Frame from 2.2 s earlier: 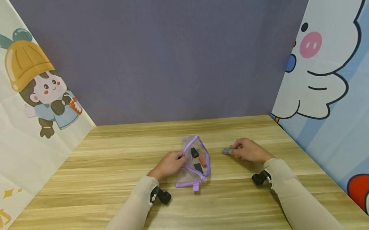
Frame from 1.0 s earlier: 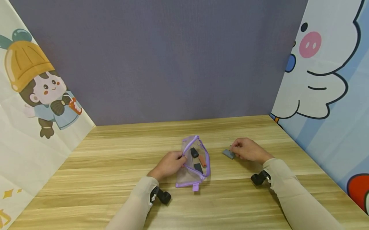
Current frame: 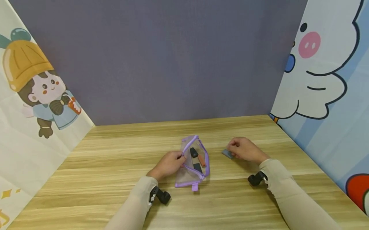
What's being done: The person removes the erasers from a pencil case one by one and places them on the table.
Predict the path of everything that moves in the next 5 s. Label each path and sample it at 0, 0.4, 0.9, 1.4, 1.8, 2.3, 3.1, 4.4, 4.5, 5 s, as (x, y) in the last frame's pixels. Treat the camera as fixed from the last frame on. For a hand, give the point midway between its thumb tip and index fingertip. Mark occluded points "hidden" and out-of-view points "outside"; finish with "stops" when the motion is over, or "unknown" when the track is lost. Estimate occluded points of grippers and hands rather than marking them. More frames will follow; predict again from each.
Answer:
right hand: (230, 149) (228, 149) (225, 151) (221, 153) (215, 155) (211, 160) (208, 164) (207, 166) (207, 166) (208, 163)

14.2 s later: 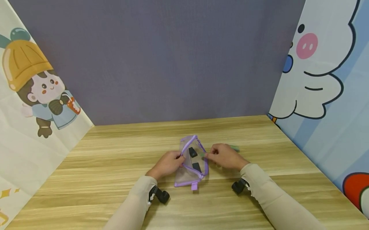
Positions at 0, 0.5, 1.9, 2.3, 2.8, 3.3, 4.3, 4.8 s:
orange and green eraser: (205, 156) (205, 156) (205, 150) (208, 150) (211, 150) (212, 150) (217, 148) (221, 146)
right hand: (210, 158) (210, 158) (212, 154) (214, 153) (218, 154) (220, 153) (224, 152) (228, 150)

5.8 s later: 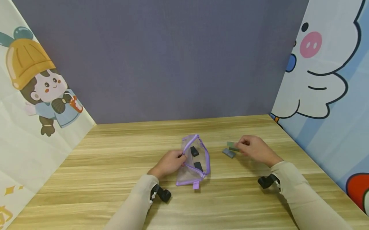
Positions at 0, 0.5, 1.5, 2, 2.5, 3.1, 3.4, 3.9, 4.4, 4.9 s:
orange and green eraser: (231, 144) (233, 147) (233, 147) (234, 147) (234, 146) (234, 146) (236, 149) (237, 150) stops
right hand: (239, 147) (241, 149) (243, 150) (243, 150) (243, 150) (242, 153) (243, 156) stops

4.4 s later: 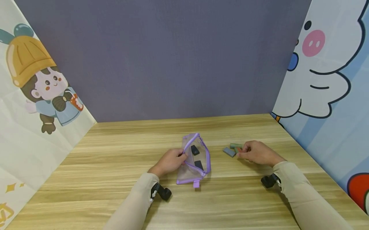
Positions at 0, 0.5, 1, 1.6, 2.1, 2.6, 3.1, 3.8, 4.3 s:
right hand: (243, 156) (244, 157) (245, 155) (243, 151) (241, 150) (232, 147) (227, 149) (217, 151) (208, 151)

